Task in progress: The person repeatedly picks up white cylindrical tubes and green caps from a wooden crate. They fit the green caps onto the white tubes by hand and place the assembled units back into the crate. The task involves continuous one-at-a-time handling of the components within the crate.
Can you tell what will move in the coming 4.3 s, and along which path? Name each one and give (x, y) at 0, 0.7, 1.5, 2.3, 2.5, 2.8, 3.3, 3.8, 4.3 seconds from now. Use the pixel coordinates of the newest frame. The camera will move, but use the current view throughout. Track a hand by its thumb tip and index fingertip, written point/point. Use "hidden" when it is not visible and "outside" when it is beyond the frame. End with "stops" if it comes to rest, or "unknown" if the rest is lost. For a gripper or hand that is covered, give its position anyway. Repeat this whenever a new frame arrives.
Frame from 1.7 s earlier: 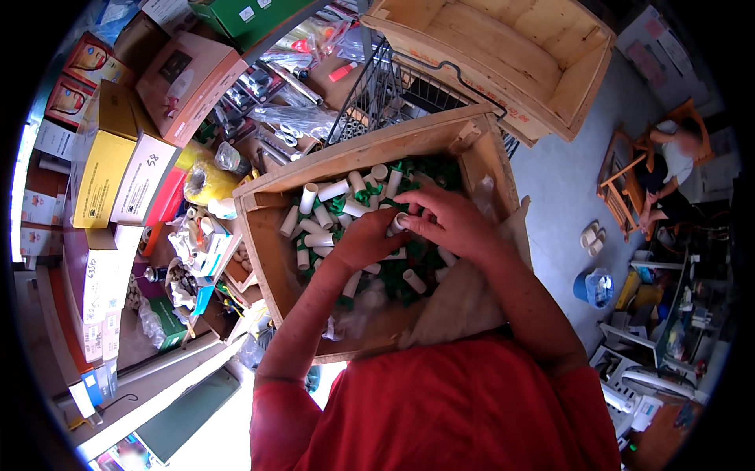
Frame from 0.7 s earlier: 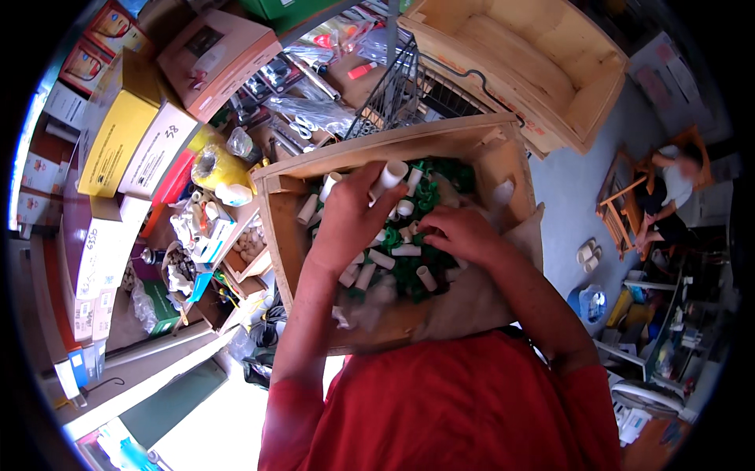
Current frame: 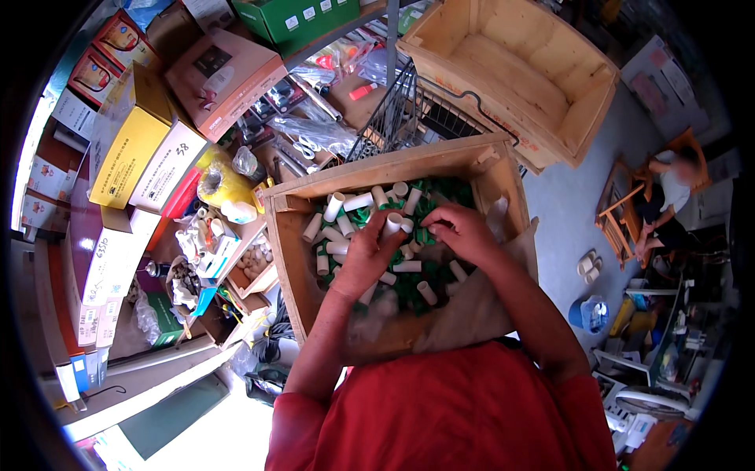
white plastic tube: (390, 227) (402, 240) (406, 247) (403, 243) (406, 244) (408, 245) (409, 239) (359, 228) (329, 234)
green plastic cap: (434, 233) (422, 237) (424, 242) (421, 236) (423, 236) (424, 238) (424, 234) (366, 213) (329, 218)
left hand: (399, 235)/(400, 220) (410, 252)/(412, 229) (417, 256)/(416, 235) (415, 252)/(418, 243) (418, 253)/(420, 242) (420, 255)/(418, 238) (417, 250)/(413, 228) (371, 229)/(361, 215) (341, 231)/(321, 227)
right hand: (433, 230)/(428, 226) (435, 227)/(428, 222) (429, 235)/(423, 226) (432, 243)/(426, 227) (431, 245)/(426, 231) (430, 247)/(428, 234) (428, 239)/(429, 228) (442, 207)/(441, 196) (445, 204)/(443, 195)

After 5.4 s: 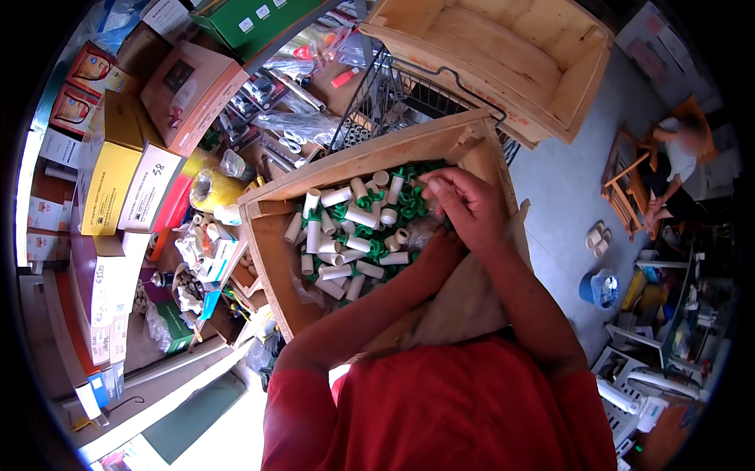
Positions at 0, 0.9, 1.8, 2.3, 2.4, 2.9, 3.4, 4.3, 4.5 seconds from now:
white plastic tube: hidden (354, 174) (376, 209) (383, 210) (391, 212) (397, 221) stops
left hand: (464, 258)/(469, 243) (355, 180)/(361, 161) (376, 206)/(381, 201) (390, 214)/(386, 199) (398, 221)/(392, 201) (404, 233)/(400, 207) (405, 233)/(399, 208) (403, 227)/(400, 211) (403, 229)/(405, 216)
right hand: (434, 188)/(426, 180) (432, 187)/(426, 178) (413, 215)/(412, 206) (424, 199)/(424, 195) (426, 199)/(424, 194) (422, 198)/(421, 192) (419, 205)/(421, 198) (417, 216)/(407, 194) (419, 219)/(407, 195)

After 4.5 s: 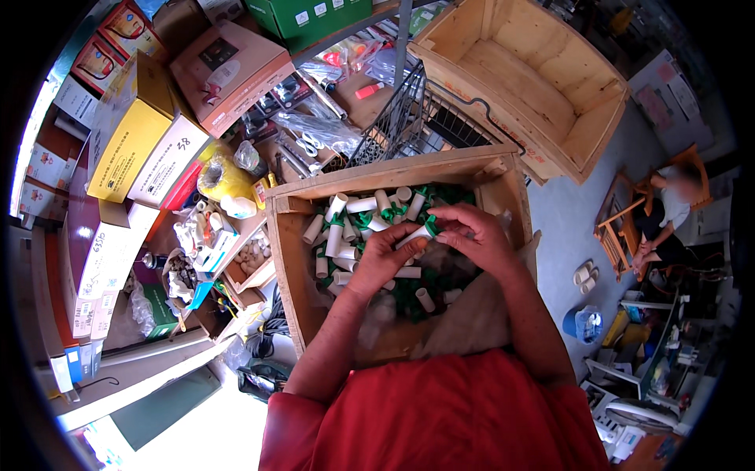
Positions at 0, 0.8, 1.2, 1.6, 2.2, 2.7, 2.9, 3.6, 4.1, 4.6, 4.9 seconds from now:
white plastic tube: (414, 238) (413, 235) (421, 240) (422, 238) (410, 232) (415, 240) (418, 240) (432, 229) (412, 241) stops
green plastic cap: (433, 225) (434, 224) (436, 232) (439, 230) (416, 216) (413, 219) (410, 220) (418, 215) hidden hidden hidden
left hand: (425, 245)/(427, 233) (425, 242)/(424, 226) (428, 248)/(433, 240) (428, 245)/(426, 228) (414, 232)/(416, 222) (417, 238)/(411, 228) (420, 238)/(410, 226) (410, 227)/(399, 205) (397, 222)/(390, 203) (408, 230)/(407, 216) (445, 264)/(448, 250)
right hand: (442, 237)/(435, 213) (438, 238)/(436, 205) (441, 240)/(434, 224) (438, 228)/(439, 226) (472, 194)/(457, 196) (471, 196)/(458, 195) (445, 220)/(443, 213) (434, 243)/(436, 224) (440, 260)/(440, 253) (513, 185)/(497, 171) (522, 184)/(499, 172)

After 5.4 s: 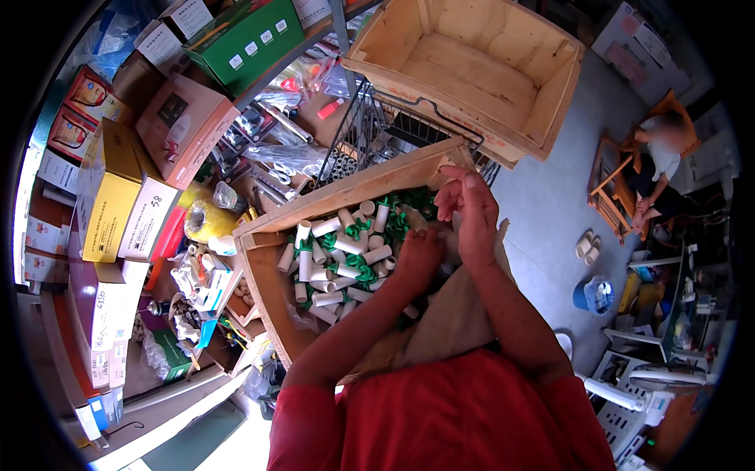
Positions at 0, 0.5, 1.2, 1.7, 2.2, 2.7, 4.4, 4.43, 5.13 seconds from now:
white plastic tube: hidden hidden hidden hidden hidden hidden (420, 212) (418, 212) (387, 264)
left hand: (435, 252)/(436, 246) (412, 242)/(413, 220) (442, 214)/(437, 209) (415, 241)/(425, 230) (415, 240)/(423, 226) (435, 214)/(434, 209) (437, 214)/(433, 200) (435, 216)/(431, 199) (387, 243)/(393, 231)
right hand: (472, 178)/(446, 173) (474, 178)/(447, 172) (471, 181)/(444, 178) (478, 178)/(451, 172) (478, 178)/(450, 172) (477, 176)/(450, 173) (470, 179)/(445, 176) (470, 178)/(445, 175) (401, 246)/(395, 224)

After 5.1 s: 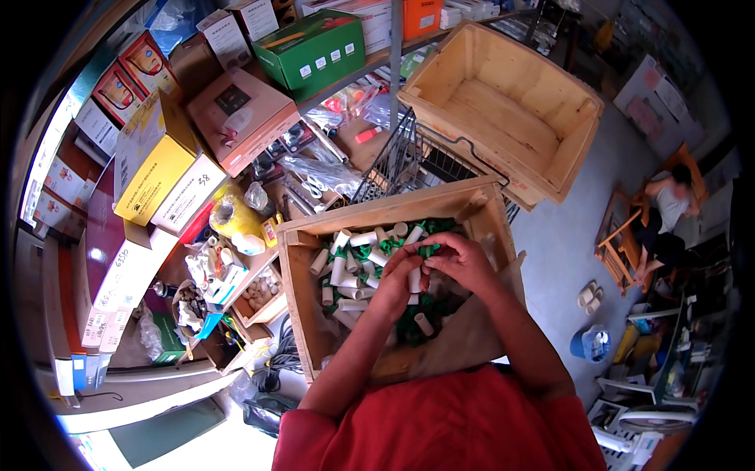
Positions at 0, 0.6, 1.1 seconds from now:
white plastic tube: (415, 278) (423, 266) (420, 263)
left hand: (418, 259)/(424, 249) (432, 273)/(427, 242) (428, 273)/(429, 252)

